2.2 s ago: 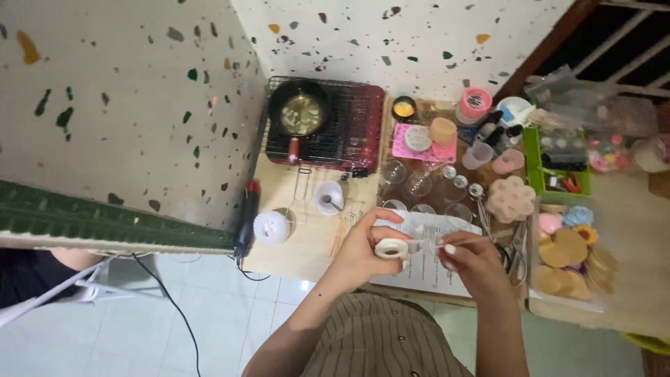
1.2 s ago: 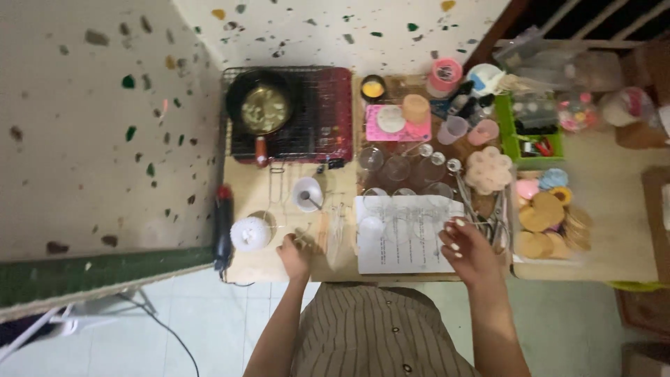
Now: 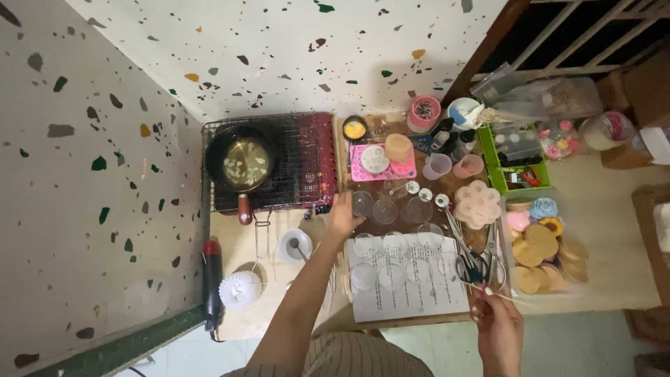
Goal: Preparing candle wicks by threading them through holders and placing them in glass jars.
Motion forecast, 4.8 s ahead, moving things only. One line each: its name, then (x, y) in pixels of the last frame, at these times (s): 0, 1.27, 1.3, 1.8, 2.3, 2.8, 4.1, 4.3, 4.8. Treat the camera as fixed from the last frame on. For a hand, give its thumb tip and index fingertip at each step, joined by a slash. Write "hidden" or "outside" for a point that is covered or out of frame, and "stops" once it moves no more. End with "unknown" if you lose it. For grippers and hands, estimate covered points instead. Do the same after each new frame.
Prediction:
white candle wick with metal tab: (500, 295) (456, 342) (456, 342) (447, 345) (457, 332) (449, 331) (480, 292) (478, 302) (471, 287)
clear glass jar: (360, 203) (432, 320) (432, 320) (432, 321) (435, 316) (432, 309) (445, 302) (466, 308) (456, 289)
left hand: (362, 219)/(351, 192) (443, 323)/(420, 291) (443, 324)/(420, 291) (445, 332)/(422, 297) (443, 328)/(426, 302) (440, 325)/(422, 296) (458, 354)/(437, 294) (458, 358)/(440, 293) (446, 343)/(448, 297)
right hand: (492, 295)/(484, 289) (440, 331)/(441, 316) (440, 332)/(441, 316) (436, 333)/(436, 317) (436, 324)/(439, 314) (437, 316)/(445, 308) (497, 320)/(471, 286) (513, 303)/(463, 272) (512, 314)/(476, 288)

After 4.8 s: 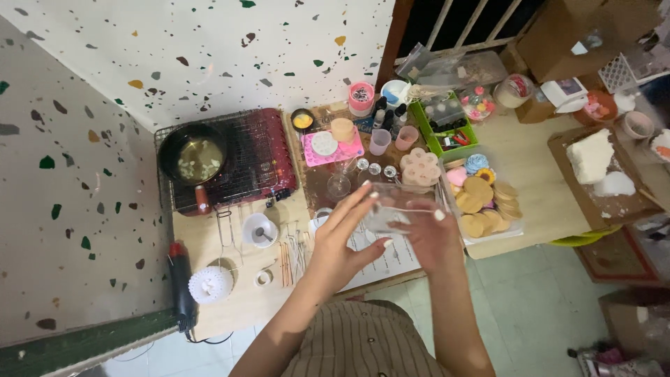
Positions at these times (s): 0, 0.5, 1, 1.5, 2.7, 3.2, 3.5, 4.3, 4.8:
white candle wick with metal tab: (408, 209) (396, 239) (371, 240) (334, 220) (321, 170) (325, 167) stops
clear glass jar: (394, 209) (369, 214) (358, 244) (329, 218) (323, 173) stops
left hand: (385, 244)/(376, 199) (357, 220)/(363, 204) (339, 240)/(345, 238) (300, 216)/(320, 220) unknown
right hand: (436, 214)/(408, 204) (383, 230)/(387, 219) (374, 246)/(374, 232) (320, 232)/(329, 175) (313, 180)/(312, 138) (285, 199)/(288, 202) (283, 192)/(287, 197) (293, 233)/(296, 232) (318, 270)/(327, 275)

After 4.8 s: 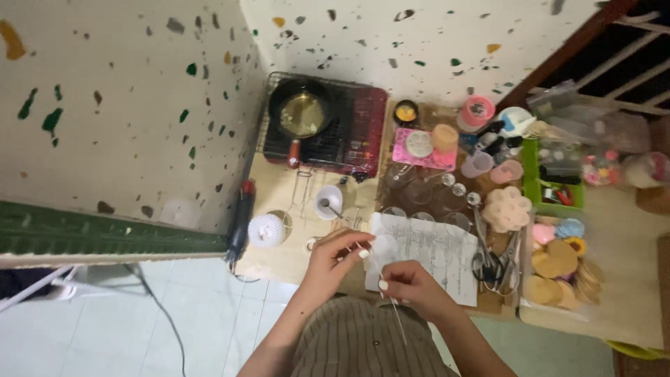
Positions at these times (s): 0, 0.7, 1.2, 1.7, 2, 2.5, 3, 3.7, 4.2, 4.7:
white roll of adhesive dots: (312, 245) (312, 245) (312, 245) (312, 245) (312, 245) (312, 245) (312, 251) (376, 241) (431, 244) (454, 266)
white candle wick with metal tab: (389, 298) (429, 277) (454, 328) (468, 299) (466, 298) (424, 293) (454, 288) (414, 333) (434, 341) (535, 291)
left hand: (358, 253)/(367, 241) (417, 267)/(423, 268) (415, 274)/(419, 277) (399, 257)/(404, 258) (397, 257)/(400, 260) (376, 279)/(382, 281) (322, 252)/(303, 245) (368, 246)/(375, 231) (442, 260)/(436, 231) (458, 270)/(473, 251)
right hand: (382, 283)/(388, 291) (430, 287)/(435, 273) (424, 288)/(428, 280) (443, 289)/(441, 279) (438, 290)/(435, 278) (402, 291)/(398, 282) (419, 289)/(418, 285) (411, 339)/(410, 335) outside (494, 280)/(497, 272)

